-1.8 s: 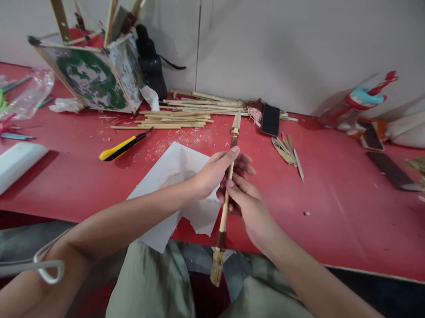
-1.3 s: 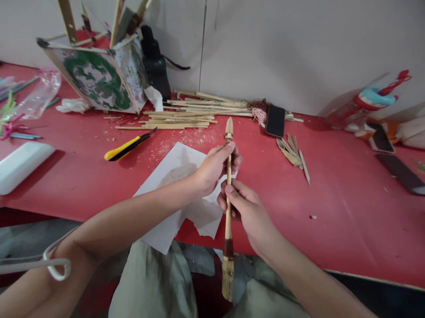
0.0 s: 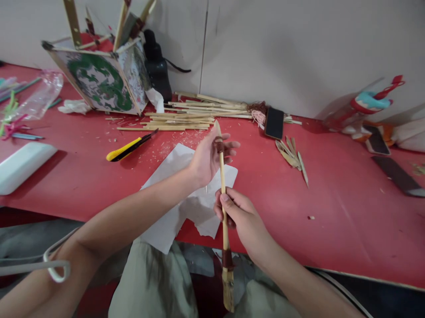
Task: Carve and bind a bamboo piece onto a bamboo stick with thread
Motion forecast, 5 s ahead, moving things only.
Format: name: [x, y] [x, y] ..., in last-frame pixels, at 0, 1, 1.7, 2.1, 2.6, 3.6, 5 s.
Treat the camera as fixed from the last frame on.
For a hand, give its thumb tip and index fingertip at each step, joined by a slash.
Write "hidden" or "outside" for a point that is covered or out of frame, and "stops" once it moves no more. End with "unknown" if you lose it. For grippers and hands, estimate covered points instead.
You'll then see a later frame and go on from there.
thread-bound bamboo stick with pointed ends: [224, 212] [223, 218] [222, 219] [233, 212] [250, 214] [230, 231] [231, 234]
left hand: [217, 125]/[229, 136] [214, 127]/[211, 133] [217, 130]/[214, 136] [210, 118]/[220, 128] [226, 131]/[242, 139] [217, 142]/[209, 141] [219, 145]/[212, 146]
right hand: [217, 192]/[217, 205] [214, 196]/[213, 210] [214, 195]/[212, 209] [225, 183]/[219, 195] [239, 182]/[244, 194] [217, 189]/[221, 204] [220, 188]/[222, 201]

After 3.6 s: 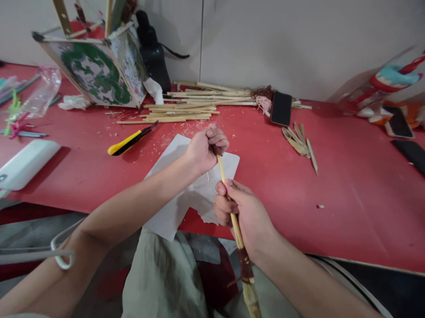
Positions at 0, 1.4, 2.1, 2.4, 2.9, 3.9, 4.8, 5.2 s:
thread-bound bamboo stick with pointed ends: [234, 221] [235, 224] [237, 224] [237, 222] [247, 214] [248, 203] [257, 201] [249, 204]
left hand: [219, 131]/[210, 129] [221, 134]/[214, 135] [222, 136]/[217, 135] [221, 133]/[219, 134] [230, 128]/[248, 137] [248, 135]/[255, 141] [255, 139]/[262, 141] [259, 139]/[264, 149]
right hand: [220, 179]/[224, 194] [223, 178]/[225, 191] [223, 178]/[226, 191] [223, 175]/[225, 189] [236, 169]/[239, 182] [245, 163]/[240, 175] [252, 164]/[253, 177] [240, 168]/[244, 178]

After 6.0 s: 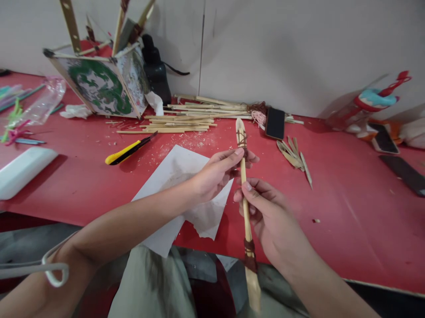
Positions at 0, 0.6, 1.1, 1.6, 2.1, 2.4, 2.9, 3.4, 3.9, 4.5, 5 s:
left hand: [244, 148]/[251, 158] [246, 148]/[252, 161] [247, 146]/[251, 161] [242, 145]/[249, 155] [228, 129]/[230, 141] [240, 139]/[231, 150] [246, 167]/[256, 162] [244, 165]/[251, 165] [241, 160]/[242, 159] [227, 132]/[229, 147] [231, 138]/[228, 152]
right hand: [240, 180]/[239, 185] [247, 178]/[236, 185] [239, 182]/[234, 188] [241, 184]/[235, 194] [235, 186]/[234, 193] [244, 181]/[243, 190] [252, 180]/[246, 187] [245, 183]/[239, 192] [243, 185]/[238, 194] [237, 185]/[240, 201] [232, 188]/[237, 201]

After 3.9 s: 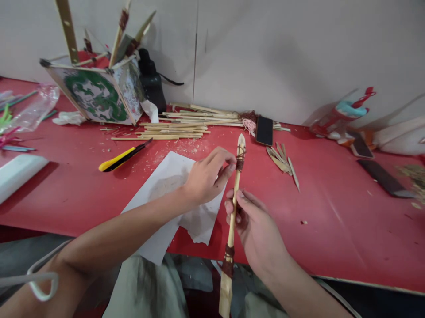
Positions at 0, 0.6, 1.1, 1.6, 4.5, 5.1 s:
thread-bound bamboo stick with pointed ends: [232, 223] [236, 222] [233, 220] [217, 205] hidden hidden
left hand: [232, 166]/[233, 165] [218, 140]/[221, 154] [222, 145]/[219, 158] [226, 143]/[217, 157] [174, 130]/[167, 143] [173, 138]/[166, 141]
right hand: [233, 190]/[229, 198] [227, 190]/[231, 204] [223, 193]/[229, 204] [214, 198]/[221, 211] [242, 178]/[238, 181] [265, 177]/[260, 173]

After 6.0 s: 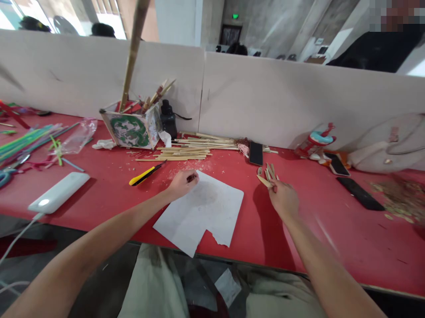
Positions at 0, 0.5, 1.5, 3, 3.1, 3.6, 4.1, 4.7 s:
small pointed bamboo piece: [264, 181] [245, 177] [221, 196] [229, 189] [229, 187] [219, 185] [211, 181] [202, 176]
yellow and black utility knife: [145, 175] [145, 175] [145, 175] [156, 174] [164, 164] [210, 194] [210, 194] [235, 183]
left hand: [198, 180]/[198, 182] [201, 178]/[202, 175] [209, 190]/[214, 188] [164, 168]/[160, 168] [169, 158]/[171, 163] [216, 184]/[218, 186] [213, 182]/[217, 184] [205, 182]/[206, 182]
right hand: [272, 186]/[269, 181] [252, 185]/[252, 179] [228, 199]/[225, 198] [231, 193]/[229, 192] [230, 192]/[228, 191] [217, 190]/[223, 194] [206, 200]/[216, 193] [231, 186]/[233, 178]

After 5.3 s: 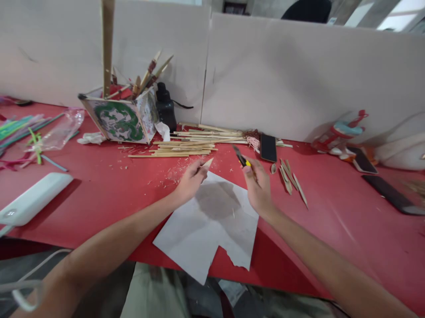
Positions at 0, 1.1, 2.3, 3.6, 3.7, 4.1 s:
small pointed bamboo piece: [207, 165] [201, 169] [174, 146] [166, 144] [165, 143] [169, 143]
yellow and black utility knife: [246, 164] [290, 213] [287, 133] hidden hidden [264, 165]
torn white paper sheet: [211, 223] [211, 223] [212, 119] hidden hidden [216, 180]
left hand: [210, 164]/[207, 171] [202, 169]/[200, 179] [175, 147]/[183, 149] [169, 144]/[176, 148] [167, 143]/[174, 149] [172, 143]/[178, 153]
right hand: [245, 165]/[238, 160] [276, 216]/[281, 214] [263, 143]/[276, 151] unknown

